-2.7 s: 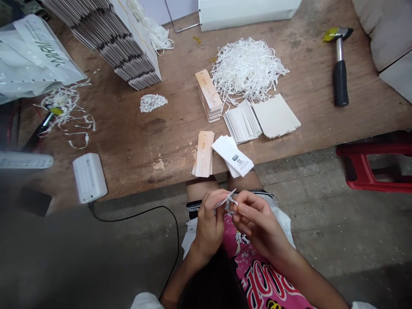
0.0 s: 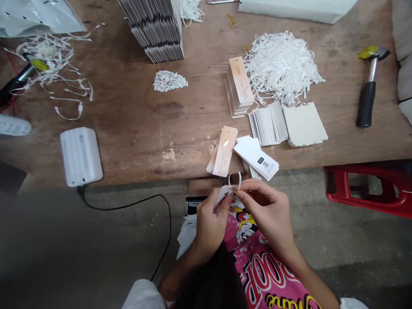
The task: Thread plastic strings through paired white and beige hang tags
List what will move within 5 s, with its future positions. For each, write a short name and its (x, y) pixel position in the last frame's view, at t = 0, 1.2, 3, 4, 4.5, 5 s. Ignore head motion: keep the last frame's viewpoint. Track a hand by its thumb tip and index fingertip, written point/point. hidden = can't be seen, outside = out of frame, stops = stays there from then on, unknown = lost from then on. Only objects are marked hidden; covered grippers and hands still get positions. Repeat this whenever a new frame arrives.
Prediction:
paired white and beige hang tags with string: (225, 194) (208, 201) (149, 150) (150, 151) (156, 148) (156, 156)
left hand: (230, 195)/(230, 193) (216, 198)/(216, 198) (151, 159)/(144, 149) (154, 159)/(149, 151) (173, 160)/(170, 150) (205, 161)/(198, 149)
right hand: (238, 190)/(236, 192) (225, 204)/(216, 202) (132, 77)/(131, 83) unknown

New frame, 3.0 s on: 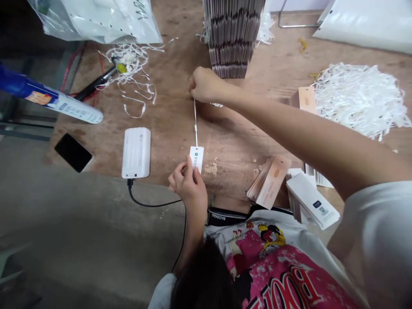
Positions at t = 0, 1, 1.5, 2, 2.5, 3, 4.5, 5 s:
paired white and beige hang tags with string: (196, 160) (198, 162) (212, 165) (210, 173) stops
left hand: (195, 168)/(190, 157) (201, 171)/(197, 161) (224, 180)/(221, 168) (259, 190)/(250, 175) (294, 210)/(275, 189) (304, 213)/(286, 187) unknown

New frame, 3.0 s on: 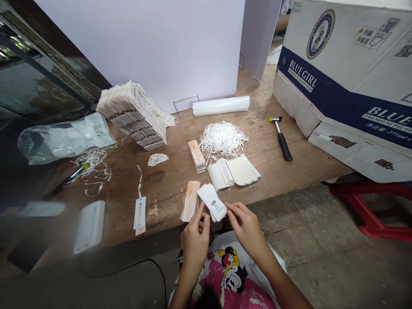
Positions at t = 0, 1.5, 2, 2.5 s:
right hand: (229, 211)/(222, 204) (239, 211)/(232, 206) (238, 210)/(231, 206) (242, 211)/(235, 207)

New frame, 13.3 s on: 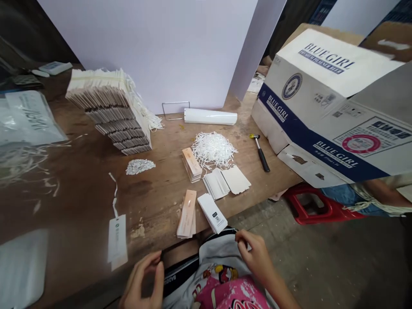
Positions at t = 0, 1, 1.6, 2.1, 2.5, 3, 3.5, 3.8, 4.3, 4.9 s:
white printed hang tag: hidden hidden hidden hidden hidden hidden hidden (229, 219) (228, 237) (227, 235)
right hand: (241, 239)/(237, 245) (245, 232)/(240, 235) (244, 232)/(240, 236) (243, 233)/(239, 237) (242, 232)/(238, 235) (222, 232)/(214, 221) (223, 232)/(215, 225) (243, 226)/(238, 221) (242, 227)/(237, 227) (242, 227)/(237, 225)

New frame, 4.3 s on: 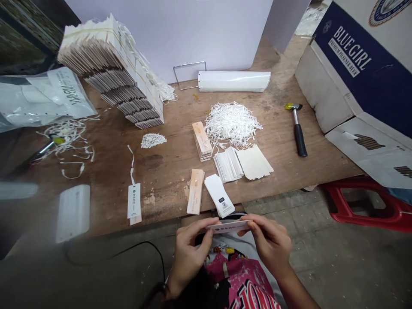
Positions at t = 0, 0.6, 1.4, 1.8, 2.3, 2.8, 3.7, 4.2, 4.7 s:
white printed hang tag: (229, 227) (228, 224) (224, 227) (223, 231) (236, 223) (238, 225) (240, 224) (236, 223) (237, 219)
left hand: (211, 228)/(218, 221) (211, 224)/(216, 219) (208, 229)/(211, 222) (205, 235)/(206, 233) (218, 222)/(219, 218) (220, 233)/(217, 226) (147, 142)/(150, 138) (186, 175)/(183, 178) (197, 182)/(189, 185)
right hand: (247, 219)/(240, 219) (247, 219)/(241, 217) (242, 220)/(236, 219) (241, 223)/(235, 222) (256, 211)/(250, 210) (255, 211)/(250, 211) (258, 212)/(254, 213) (255, 213)/(250, 213) (256, 214)/(251, 216)

